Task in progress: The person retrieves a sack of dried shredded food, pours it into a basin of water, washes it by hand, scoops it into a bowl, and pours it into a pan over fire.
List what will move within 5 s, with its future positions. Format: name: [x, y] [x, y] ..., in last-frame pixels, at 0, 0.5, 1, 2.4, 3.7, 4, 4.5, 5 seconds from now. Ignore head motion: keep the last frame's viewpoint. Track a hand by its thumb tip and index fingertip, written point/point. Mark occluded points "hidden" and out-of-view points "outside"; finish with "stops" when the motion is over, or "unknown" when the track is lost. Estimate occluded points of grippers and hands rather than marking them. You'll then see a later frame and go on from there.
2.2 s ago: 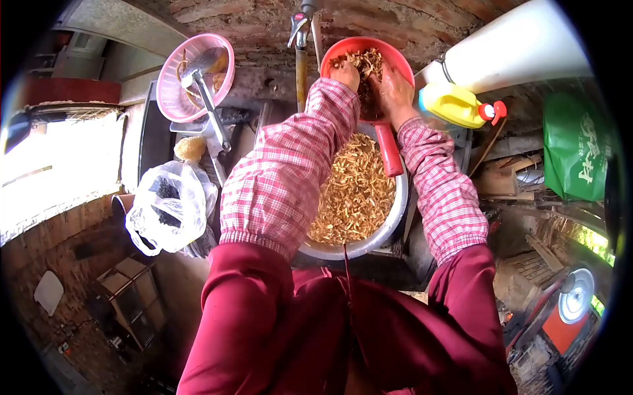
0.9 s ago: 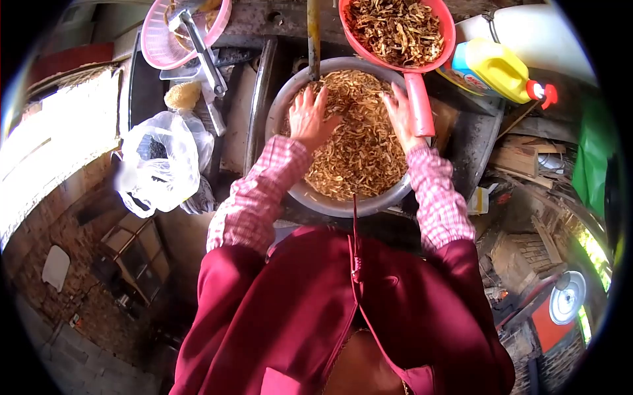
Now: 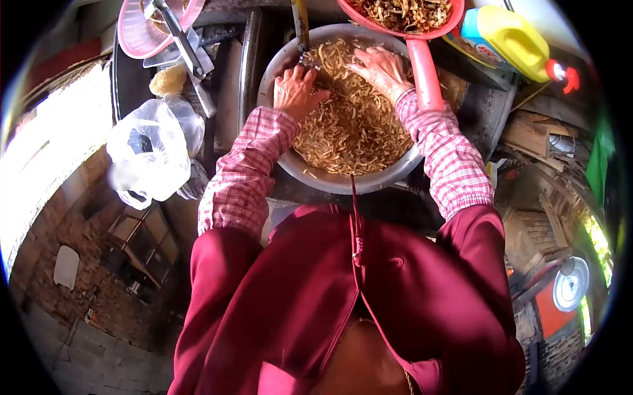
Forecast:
handful of wet shredded food: hidden [348, 159] [338, 165] [345, 159] outside outside outside outside
left hand: [328, 93]/[315, 71] [336, 136]/[321, 127] [335, 141]/[330, 143] [331, 133]/[335, 118] outside outside outside outside
right hand: [352, 70]/[358, 54] [364, 138]/[377, 130] [350, 160]/[366, 138] [351, 176]/[368, 137] [409, 2]/outside [452, 1]/outside [424, 11]/[426, 6] [400, 146]/[400, 129]

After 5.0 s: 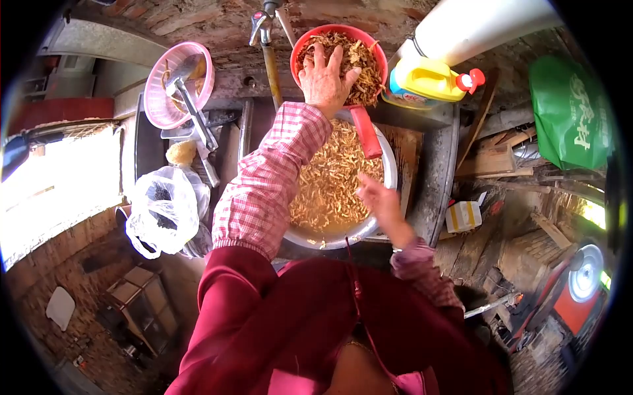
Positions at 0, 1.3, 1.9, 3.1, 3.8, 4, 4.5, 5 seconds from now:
red plastic scoop with handle: [339, 67] [339, 67] [339, 67] [335, 99] [370, 222] [395, 250] [400, 334] [383, 359]
handful of wet shredded food: [346, 65] [346, 65] [346, 65] [330, 106] [364, 241] [390, 266] [399, 345] [385, 368]
left hand: [358, 70]/[336, 45] [317, 187]/[310, 173] [319, 206]/[314, 189] [291, 236]/[287, 235] [282, 243]/[279, 243] [286, 240]/[284, 238] [277, 233]/[275, 228] [291, 229]/[286, 226]
right hand: [359, 190]/[359, 179] [391, 123]/[388, 122] [380, 111]/[372, 106] [346, 142]/[342, 146] [376, 264]/[369, 261] [387, 288]/[380, 283] [374, 348]/[366, 337] [361, 363]/[356, 356]

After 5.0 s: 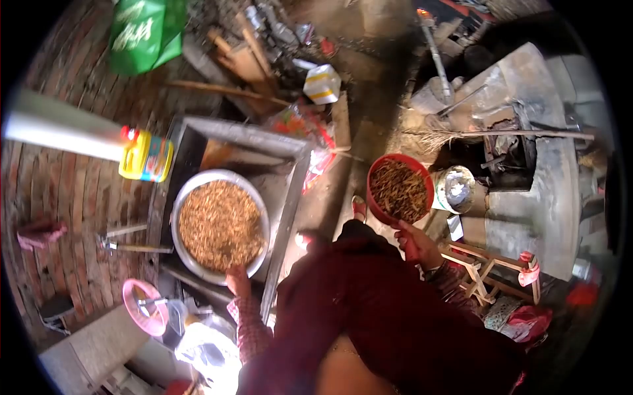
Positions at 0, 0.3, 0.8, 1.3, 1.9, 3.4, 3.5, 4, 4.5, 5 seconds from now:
red plastic scoop with handle: [400, 191] [428, 164] [475, 139] [473, 101] [481, 37] outside outside outside outside outside
handful of wet shredded food: [400, 191] [421, 166] [467, 145] [469, 111] [479, 47] outside outside outside outside outside
left hand: [241, 265]/[240, 268] [248, 243]/[246, 245] [274, 170]/[273, 174] [317, 62]/[314, 64] [348, 20]/[342, 23] outside [365, 9]/[365, 12] [380, 17]/[379, 20] [383, 18]/[383, 21] [389, 19]/[389, 21]
right hand: [404, 221]/[396, 227] [428, 193]/[417, 201] [471, 165]/[462, 170] [473, 118]/[466, 121] [481, 51]/[476, 53] outside outside outside outside outside

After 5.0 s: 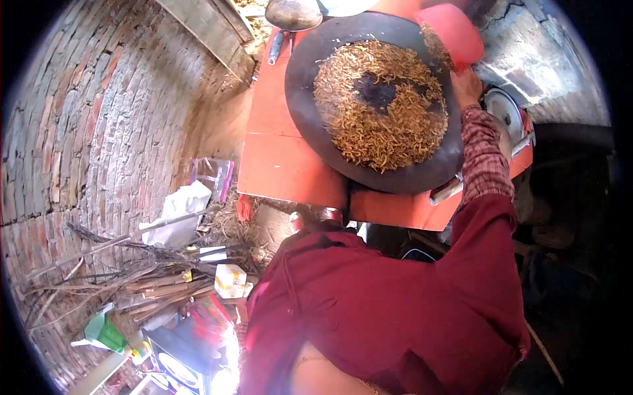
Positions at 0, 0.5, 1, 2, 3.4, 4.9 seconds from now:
red plastic scoop with handle: [450, 38] [433, 19] [433, 56] [372, 150] [437, 91] [196, 291]
left hand: [250, 291]/[252, 291] [257, 296]/[258, 295] [254, 289]/[256, 288] [278, 329]/[280, 328] [260, 317]/[262, 319] [326, 343]/[334, 341]
right hand: [450, 69]/[459, 69] [427, 41]/[428, 45] [437, 91]/[451, 85] [392, 186]/[399, 174] [437, 131]/[449, 123] [213, 294]/[225, 289]

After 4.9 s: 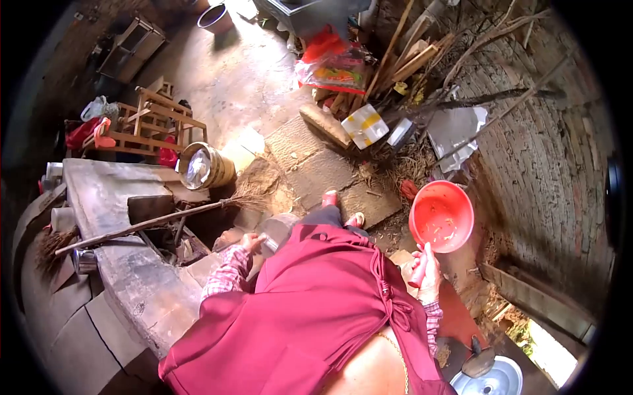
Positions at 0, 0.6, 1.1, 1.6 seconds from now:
red plastic scoop with handle: [441, 217] [398, 148] [349, 85] [310, 21]
left hand: [265, 235]/[261, 241] [245, 182]/[243, 188] [226, 158]/[227, 164] [208, 123]/[209, 131]
right hand: [429, 246]/[418, 248] [391, 174]/[383, 184] [349, 105]/[345, 120] [307, 33]/[310, 44]

